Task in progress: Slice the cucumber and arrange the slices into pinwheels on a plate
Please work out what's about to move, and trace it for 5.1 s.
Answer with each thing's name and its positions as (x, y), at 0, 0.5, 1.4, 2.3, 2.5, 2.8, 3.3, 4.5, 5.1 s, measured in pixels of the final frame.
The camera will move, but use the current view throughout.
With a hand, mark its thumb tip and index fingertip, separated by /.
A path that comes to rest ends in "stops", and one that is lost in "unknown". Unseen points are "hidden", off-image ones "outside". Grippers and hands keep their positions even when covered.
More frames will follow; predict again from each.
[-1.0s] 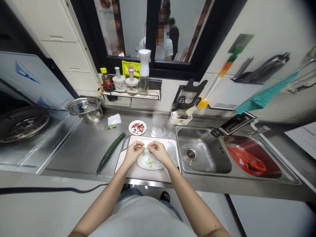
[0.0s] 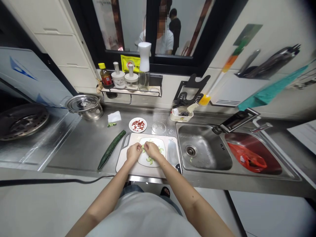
left hand: (141, 149)/(141, 148) (141, 148)/(142, 148) (141, 153)/(145, 149) (142, 152)/(144, 151) (142, 152)/(144, 151) (141, 151)/(143, 150) (141, 151)/(143, 151) (141, 151)/(145, 151) (136, 135)/(138, 132)
right hand: (145, 147)/(145, 147) (146, 146)/(145, 147) (146, 147)/(145, 148) (144, 151)/(146, 149) (144, 150)/(146, 149) (145, 150)/(146, 149) (145, 150)/(145, 149) (153, 153)/(150, 153) (158, 154)/(155, 155)

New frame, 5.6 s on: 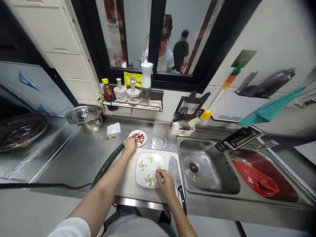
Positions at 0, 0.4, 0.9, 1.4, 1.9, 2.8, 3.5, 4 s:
small red chili piece: hidden hidden (139, 141) (147, 149) (151, 152) (152, 157) stops
left hand: (136, 142)/(137, 142) (136, 141)/(136, 141) (139, 141)/(139, 142) (145, 150)/(146, 150) (149, 152)/(149, 152) (145, 155)/(146, 155) (149, 156)/(149, 157) (149, 156)/(149, 157)
right hand: (158, 173)/(155, 172) (159, 171)/(156, 172) (159, 170)/(156, 170) (155, 154)/(153, 154) (152, 153)/(150, 152) (154, 156)/(153, 157) stops

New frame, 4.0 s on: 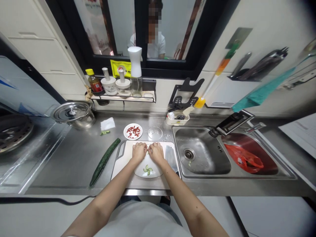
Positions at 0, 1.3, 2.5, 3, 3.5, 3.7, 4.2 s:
small red chili piece: hidden hidden hidden (133, 133) (145, 145) (151, 151) (153, 154)
left hand: (146, 148)/(146, 148) (144, 146)/(144, 146) (134, 136)/(133, 137) (134, 132)/(134, 132) unknown
right hand: (150, 148)/(150, 150) (151, 148)/(150, 149) (159, 160)/(157, 160) (159, 159)/(157, 160) (156, 153)/(154, 152) (155, 152)/(153, 152) (155, 153)/(154, 156)

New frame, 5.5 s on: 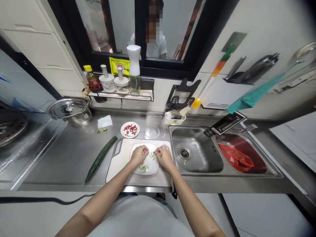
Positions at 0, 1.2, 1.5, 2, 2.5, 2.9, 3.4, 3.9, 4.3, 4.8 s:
left hand: (147, 152)/(148, 151) (151, 153)/(151, 154) (152, 154)/(151, 154) (151, 153)/(151, 153) (151, 152)/(151, 153) (143, 144)/(143, 144) (131, 133)/(131, 131) stops
right hand: (157, 151)/(156, 153) (155, 154)/(155, 156) (155, 154)/(155, 155) (156, 153)/(156, 155) (156, 153)/(156, 155) (154, 154)/(154, 157) (155, 156)/(154, 158) (156, 157)/(155, 159) stops

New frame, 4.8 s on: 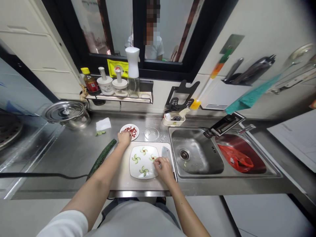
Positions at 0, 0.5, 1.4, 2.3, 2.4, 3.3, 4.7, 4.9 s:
small red chili piece: hidden (132, 136) (143, 153) (144, 168) (144, 169) stops
left hand: (131, 135)/(131, 133) (133, 135)/(133, 135) (142, 153)/(142, 154) (139, 164)/(139, 164) (138, 165)/(139, 165) (142, 169)/(142, 168) stops
right hand: (156, 161)/(155, 164) (155, 161)/(154, 164) (145, 153)/(144, 153) (146, 166)/(146, 169) (146, 168)/(146, 170) stops

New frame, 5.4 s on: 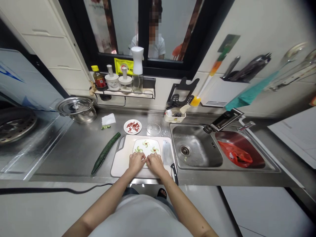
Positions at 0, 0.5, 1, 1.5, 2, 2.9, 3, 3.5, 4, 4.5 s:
small red chili piece: hidden hidden hidden hidden hidden (131, 130) (132, 132) (143, 148) (143, 153) (142, 154)
left hand: (146, 158)/(144, 159) (145, 157)/(145, 157) (134, 137)/(134, 136) (131, 127)/(131, 127) (130, 127)/(131, 128) (132, 130)/(132, 130) (133, 132)/(133, 132) (142, 147)/(141, 147) (143, 151)/(142, 150) (142, 154)/(140, 153)
right hand: (148, 159)/(148, 161) (149, 157)/(149, 159) (152, 154)/(151, 157) (154, 154)/(153, 157) (154, 155)/(152, 157) (152, 154)/(151, 157) (152, 154)/(150, 156) (148, 151)/(146, 151) (145, 152)/(144, 153) (143, 154)/(143, 156)

